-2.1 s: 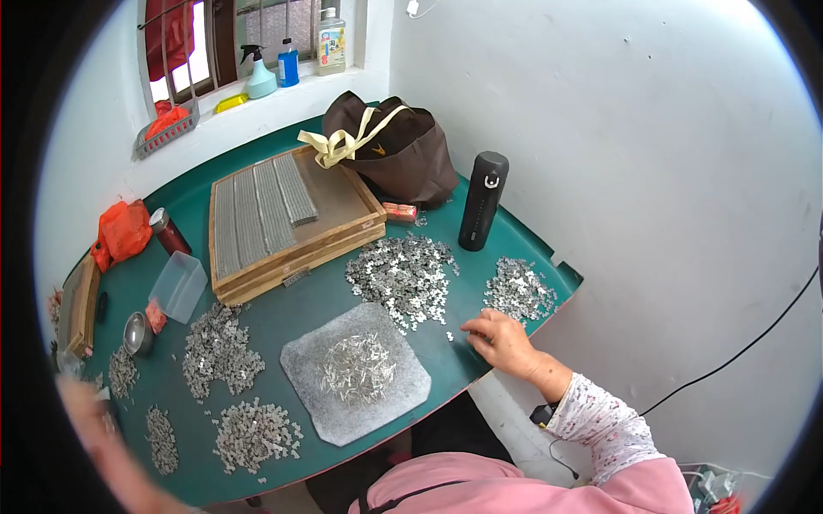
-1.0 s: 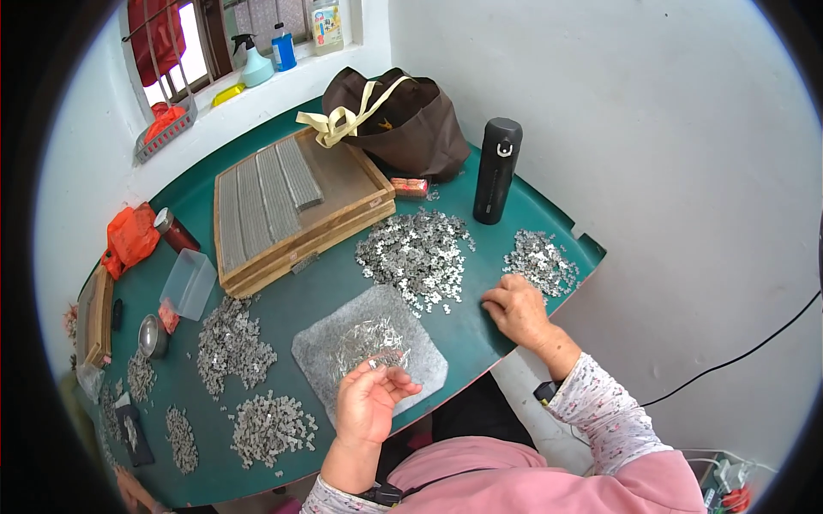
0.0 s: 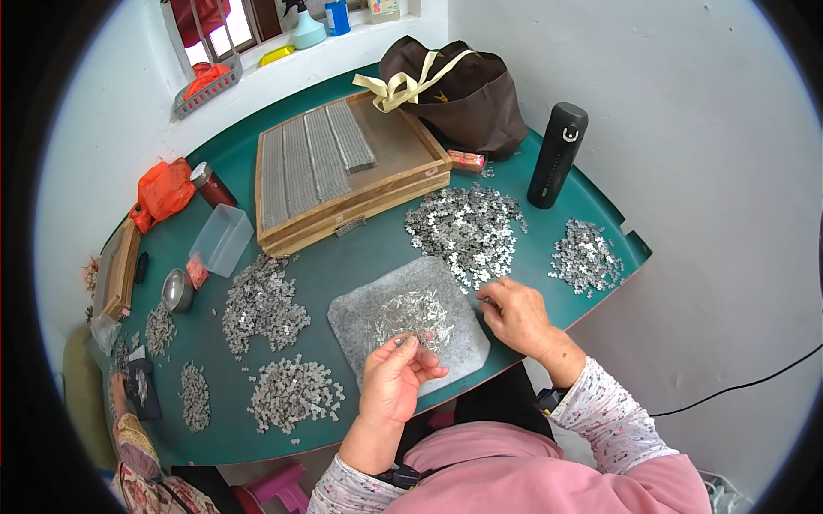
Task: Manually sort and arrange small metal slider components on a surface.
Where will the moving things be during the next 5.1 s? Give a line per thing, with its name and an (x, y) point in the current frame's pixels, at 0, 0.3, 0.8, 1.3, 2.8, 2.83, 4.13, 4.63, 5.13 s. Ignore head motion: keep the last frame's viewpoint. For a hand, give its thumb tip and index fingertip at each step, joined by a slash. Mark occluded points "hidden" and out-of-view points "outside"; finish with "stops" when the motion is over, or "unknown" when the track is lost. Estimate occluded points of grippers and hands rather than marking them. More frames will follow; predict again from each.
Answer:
metal link band segment: (403, 341) (411, 345) (428, 350) (426, 348) (425, 344) (424, 345) (421, 348) (395, 330) (405, 330)
left hand: (410, 339)/(426, 336) (424, 344)/(434, 344) (437, 350)/(442, 346) (432, 350)/(438, 351) (431, 349)/(439, 343) (429, 349)/(436, 343) (423, 349)/(427, 350) (399, 330)/(408, 326) (392, 333)/(413, 324)
right hand: (487, 307)/(486, 298) (476, 327)/(471, 311) (448, 354)/(448, 344) (447, 358)/(442, 336) (445, 351)/(438, 331) (445, 351)/(438, 332) (436, 359)/(435, 343) (498, 307)/(498, 299) (492, 292)/(485, 284)

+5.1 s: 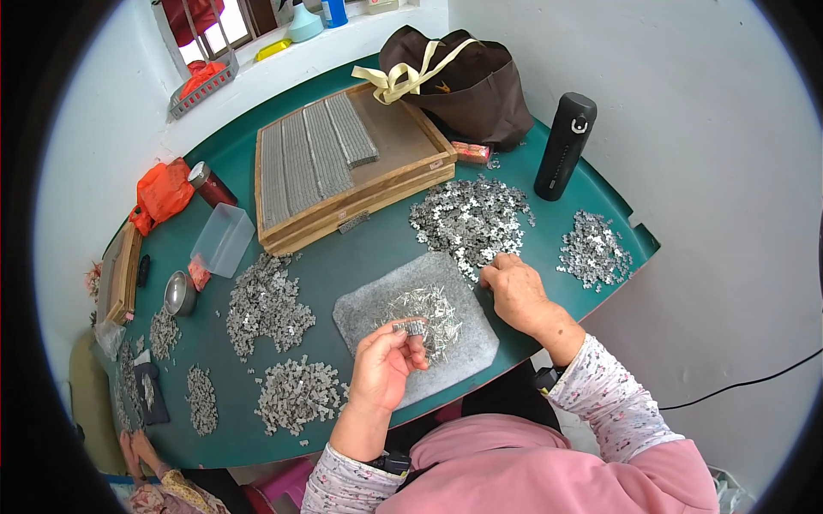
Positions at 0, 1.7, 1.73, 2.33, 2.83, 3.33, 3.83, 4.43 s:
metal link band segment: (411, 329) (426, 338) (426, 338) (430, 338) (420, 336) (395, 350) (401, 336) (406, 336)
left hand: (399, 332)/(420, 322) (434, 333)/(439, 334) (434, 333)/(439, 334) (441, 337)/(445, 337) (432, 335)/(435, 333) (408, 349)/(412, 348) (410, 337)/(418, 332) (415, 335)/(423, 329)
right hand: (499, 286)/(493, 279) (452, 336)/(447, 329) (452, 336)/(447, 329) (457, 339)/(458, 330) (478, 309)/(473, 304) (470, 311)/(473, 306) (470, 292)/(477, 286) (466, 317)/(465, 307)

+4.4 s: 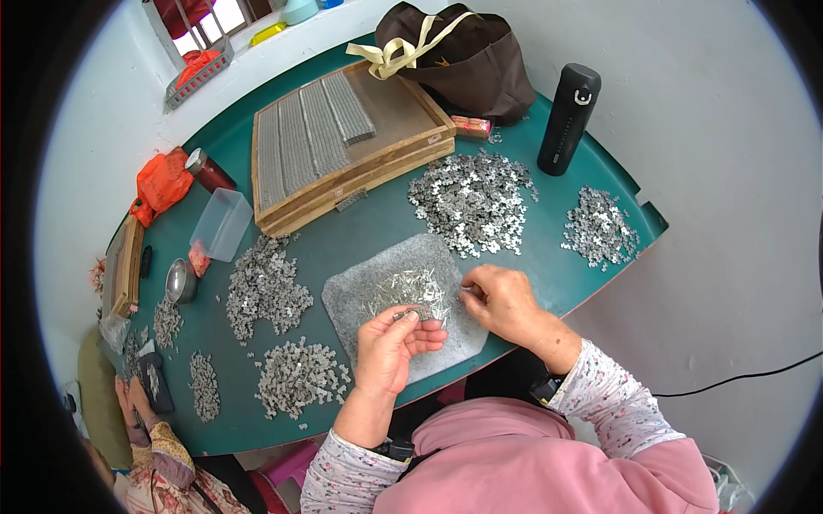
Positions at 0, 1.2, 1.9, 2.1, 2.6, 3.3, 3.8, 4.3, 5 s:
metal link band segment: (405, 315) (409, 319) (413, 322) (387, 316) (383, 320) (397, 322) (410, 326) (410, 330) (416, 345)
left hand: (414, 314)/(422, 308) (422, 317)/(427, 313) (424, 322)/(427, 318) (403, 315)/(407, 312) (395, 319)/(398, 316) (410, 320)/(415, 316) (419, 327)/(423, 322) (419, 330)/(424, 325) (430, 340)/(430, 333)
right hand: (467, 295)/(466, 285) (454, 307)/(456, 300) (440, 321)/(440, 315) (449, 281)/(447, 276) (441, 276)/(440, 271) (444, 304)/(440, 298) (434, 314)/(426, 308) (432, 321)/(427, 313) (444, 340)/(437, 335)

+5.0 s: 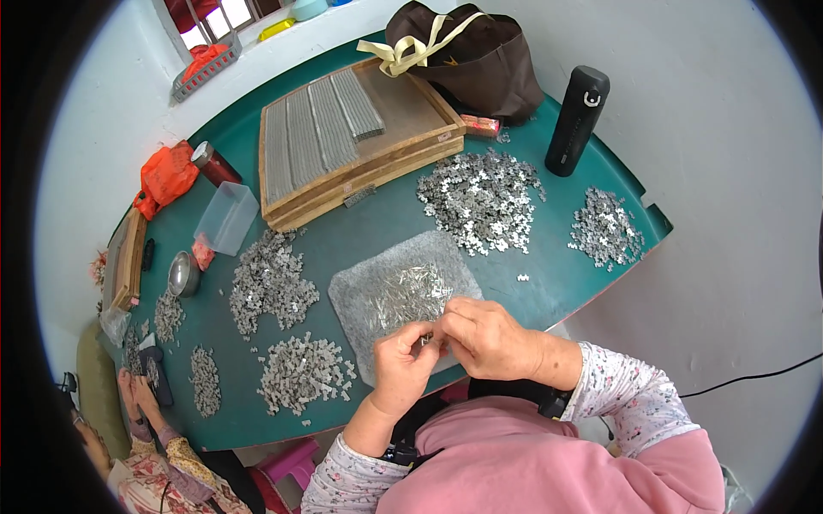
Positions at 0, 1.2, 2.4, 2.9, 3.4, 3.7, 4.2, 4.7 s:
metal link band segment: (423, 341) (396, 319) (412, 322) (411, 324) (419, 313) (413, 318) (407, 317) (414, 313)
left hand: (437, 337)/(438, 329) (408, 318)/(412, 314) (423, 321)/(429, 315) (427, 322)/(430, 319) (407, 315)/(416, 313) (409, 315)/(418, 320) (427, 314)/(430, 316) (433, 314)/(432, 313)
right hand: (452, 335)/(446, 331) (447, 278)/(452, 271) (431, 305)/(437, 306) (430, 322)/(432, 310) (432, 324)/(424, 301) (434, 328)/(426, 306) (458, 320)/(451, 293) (552, 272)/(551, 264)

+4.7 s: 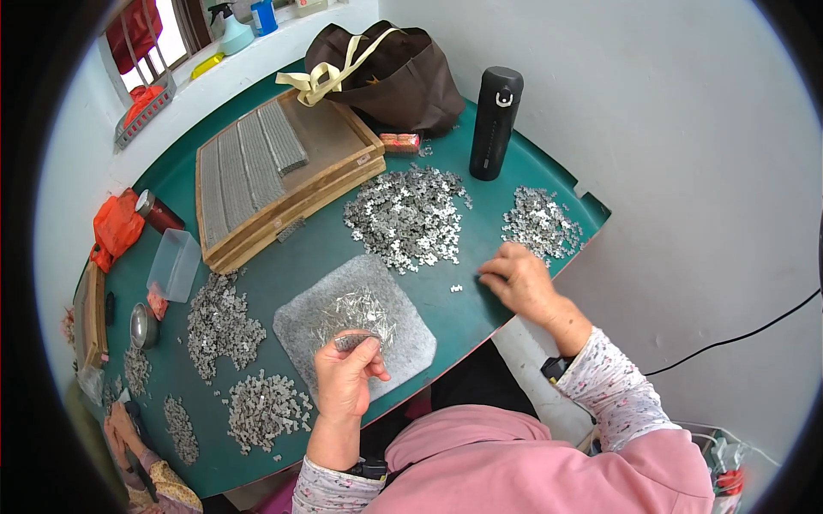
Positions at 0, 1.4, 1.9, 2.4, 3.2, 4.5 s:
metal link band segment: (352, 341) (354, 345) (351, 349) (339, 348) (360, 353) (355, 357)
small silver metal link: (455, 288) (374, 337) hidden hidden hidden hidden
left hand: (370, 339)/(370, 337) (369, 341)/(371, 332) (366, 342)/(370, 338) (354, 339)/(362, 337) (375, 349)/(379, 342) (368, 349)/(372, 345)
right hand: (488, 279)/(485, 272) (385, 340)/(381, 328) (399, 324)/(393, 315) (400, 315)/(397, 308) (390, 338)/(390, 332) (374, 350)/(374, 337)

